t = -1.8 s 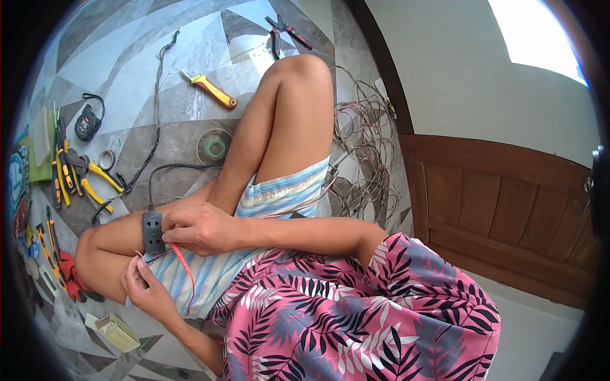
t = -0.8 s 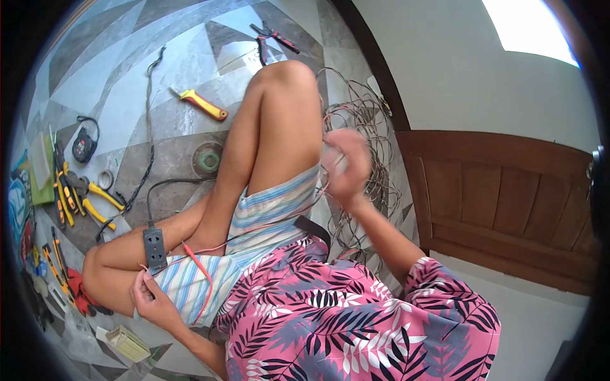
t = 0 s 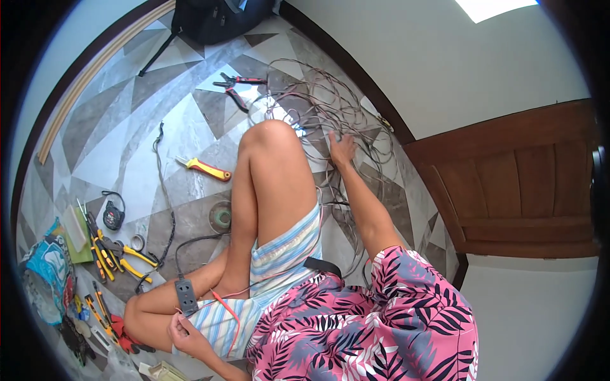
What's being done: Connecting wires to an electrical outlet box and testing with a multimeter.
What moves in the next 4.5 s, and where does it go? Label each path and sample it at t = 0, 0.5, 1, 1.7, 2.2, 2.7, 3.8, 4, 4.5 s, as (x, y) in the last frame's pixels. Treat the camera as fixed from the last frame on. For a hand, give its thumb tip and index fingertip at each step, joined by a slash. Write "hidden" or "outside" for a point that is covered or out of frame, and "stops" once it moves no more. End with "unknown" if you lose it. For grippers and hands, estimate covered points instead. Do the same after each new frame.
red multimeter probe: (220, 300) (220, 300) (220, 300) (220, 310) (191, 298) (185, 299) (192, 297) stops
black multimeter probe: hidden hidden (188, 319) (191, 324) (202, 329) hidden hidden hidden hidden
red and black wire with stripped ends: (181, 315) (183, 311) (186, 306) (189, 310) (193, 310) (195, 306) hidden hidden hidden
tangled bundle of thin wires: (329, 114) (270, 91) (224, 112) stops
left hand: (179, 316)/(177, 313) (179, 313)/(177, 308) (183, 305)/(180, 302) (189, 315)/(183, 314) (196, 315)/(192, 314) (208, 317)/(204, 316) (215, 300)/(212, 299) stops
right hand: (330, 131)/(349, 133) (274, 121)/(273, 111) (233, 258)/(223, 258) (228, 292)/(211, 294) (200, 295)/(188, 290) (197, 293)/(187, 292) (201, 280)/(191, 284) (199, 280)/(191, 284) (201, 285)/(191, 287)

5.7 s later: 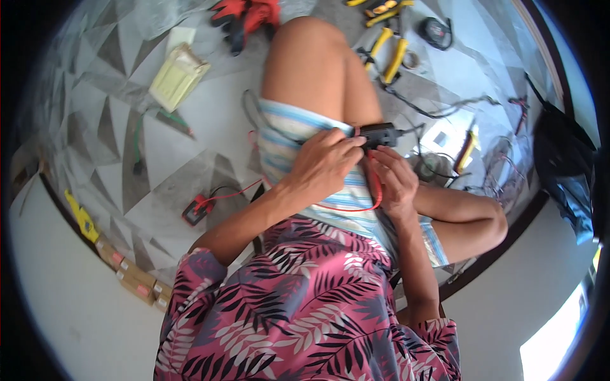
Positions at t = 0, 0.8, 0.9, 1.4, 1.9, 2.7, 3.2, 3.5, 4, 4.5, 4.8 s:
gray outlet box with black cord: (377, 136) (386, 133) (386, 132) (386, 133) (386, 132) (394, 135) (388, 135) (387, 135) (385, 133) (378, 129) (387, 128)
red multimeter probe: (376, 181) (382, 175) (382, 175) (381, 173) (381, 172) (384, 183) (369, 183) (392, 171) (386, 159) (386, 157) (406, 149)
left hand: (346, 163)/(354, 155) (365, 160)/(365, 153) (365, 159)/(365, 152) (365, 159)/(365, 149) (367, 159)/(365, 151) (369, 162)/(375, 154) (354, 158)/(357, 155) (355, 155)/(359, 153) (353, 152)/(356, 150) (346, 155)/(356, 146) (374, 156)/(372, 147)
right hand: (372, 170)/(375, 161) (382, 164)/(381, 152) (382, 163)/(381, 151) (381, 162)/(380, 151) (379, 161)/(380, 150) (384, 167)/(384, 157) (367, 173)/(373, 165) (385, 166)/(400, 162) (382, 151)/(390, 148) (381, 153)/(387, 147) (402, 147)/(403, 138)

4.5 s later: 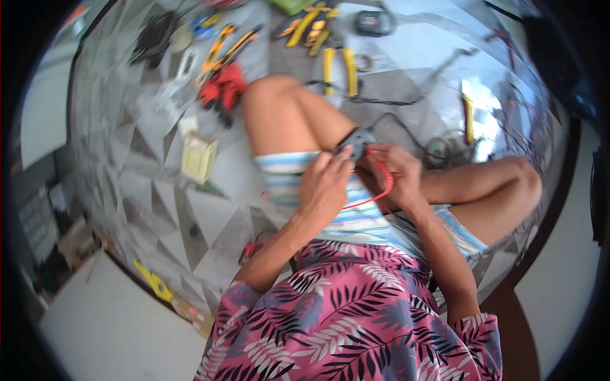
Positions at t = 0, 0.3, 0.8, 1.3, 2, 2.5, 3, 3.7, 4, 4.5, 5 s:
gray outlet box with black cord: (356, 144) (371, 136) (371, 135) (375, 136) (366, 147) (374, 137) (376, 139) (376, 136) (363, 149) stops
red multimeter probe: (378, 165) (398, 149) (398, 146) (406, 159) (392, 145) (405, 134) (401, 134) (403, 135) (365, 206) (362, 224) (348, 232)
black multimeter probe: hidden hidden hidden hidden (333, 163) hidden hidden hidden hidden (309, 191) (308, 200)
red and black wire with stripped ends: hidden hidden hidden hidden (350, 152) hidden hidden hidden (311, 173) (327, 185) (332, 188)
left hand: (342, 177)/(347, 166) (368, 169)/(364, 160) (371, 168)/(367, 160) (374, 174)/(373, 164) (364, 179)/(364, 171) (384, 176)/(377, 182) (377, 176)/(375, 172) (377, 176)/(373, 174) (326, 182)/(321, 176) (326, 193)/(322, 188) (329, 204)/(327, 198)
right hand: (373, 163)/(376, 155) (394, 149)/(391, 140) (394, 149)/(391, 140) (395, 159)/(393, 143) (385, 144)/(383, 139) (400, 148)/(392, 134) (395, 138)/(392, 133) (396, 139)/(393, 132) (373, 202)/(369, 195) (375, 215)/(369, 203) (337, 211)/(337, 199)

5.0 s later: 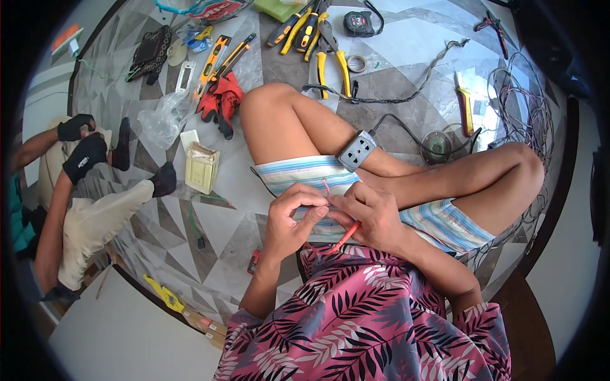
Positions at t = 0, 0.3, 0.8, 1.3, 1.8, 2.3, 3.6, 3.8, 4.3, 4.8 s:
red multimeter probe: (348, 234) (349, 224) (394, 203) (375, 175) (368, 166) (376, 155) (366, 198) (358, 193) (359, 193) (357, 213)
black multimeter probe: (305, 207) (310, 206) (303, 194) (298, 183) hidden hidden hidden hidden hidden (308, 192)
red and black wire with stripped ends: (328, 192) (331, 189) (344, 181) (337, 168) (343, 162) hidden (356, 186) (350, 181) (342, 182) (333, 183)
left hand: (327, 208)/(324, 203) (332, 203)/(329, 198) (329, 193)/(337, 188) (330, 194)/(338, 182) (343, 192)/(347, 175) (365, 181)/(359, 171) (343, 188)/(340, 184) (338, 185)/(335, 181) (339, 186)/(332, 178) (330, 191)/(327, 185)
right hand: (335, 214)/(334, 203) (339, 210)/(337, 205) (371, 193)/(382, 181) (363, 177)/(363, 162) (361, 165)/(361, 158) (363, 154)/(364, 152) (359, 194)/(357, 182) (347, 191)/(349, 180) (355, 192)/(352, 179) (351, 203)/(353, 195)

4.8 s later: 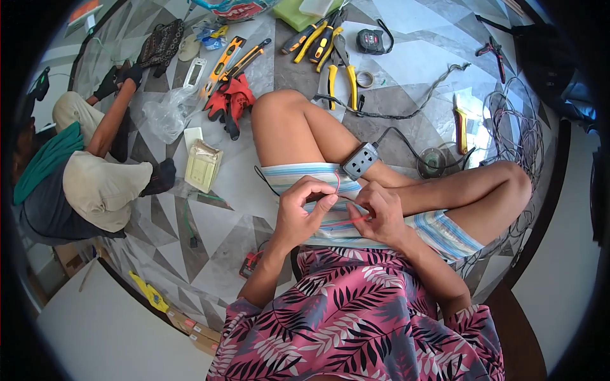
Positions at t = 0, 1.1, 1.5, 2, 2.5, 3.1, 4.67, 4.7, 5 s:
red multimeter probe: (358, 219) (361, 205) (361, 204) (357, 215) (359, 222) (365, 200) (370, 199) stops
black multimeter probe: (315, 196) (319, 203) (322, 199) (318, 196) (322, 195) (330, 200) stops
red and black wire with stripped ends: (337, 190) (345, 185) (345, 188) (342, 182) (344, 187) (348, 194) (355, 192) stops
left hand: (335, 197)/(332, 191) (340, 196)/(339, 186) (341, 196)/(342, 184) (336, 190)/(338, 186) (338, 190)/(340, 185) (346, 200)/(340, 188) (347, 203)/(348, 197) (346, 203)/(348, 197) (346, 199)/(347, 193)
right hand: (352, 210)/(355, 202) (348, 195)/(348, 194) (356, 206)/(352, 196) (348, 198)/(351, 181) (356, 205)/(347, 191) (354, 193)/(351, 189) (361, 191)/(360, 189) (360, 192)/(358, 189) (357, 196)/(354, 191)

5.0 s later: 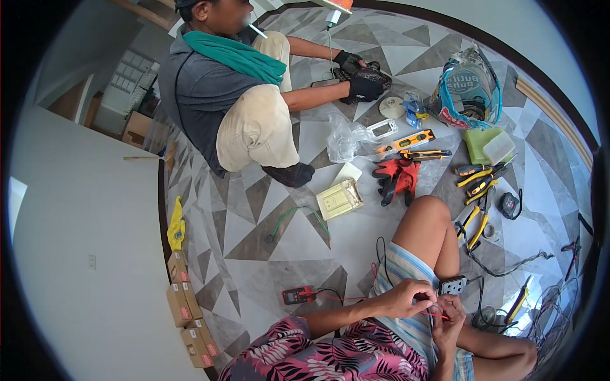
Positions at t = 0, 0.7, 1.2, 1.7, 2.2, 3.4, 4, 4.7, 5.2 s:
left hand: (428, 303)/(432, 300) (430, 300)/(437, 294) (430, 301)/(435, 296) (430, 299)/(436, 294) (429, 304)/(438, 289) (428, 307)/(431, 292) (426, 309)/(429, 299) (426, 305)/(438, 292) (426, 310)/(440, 297)

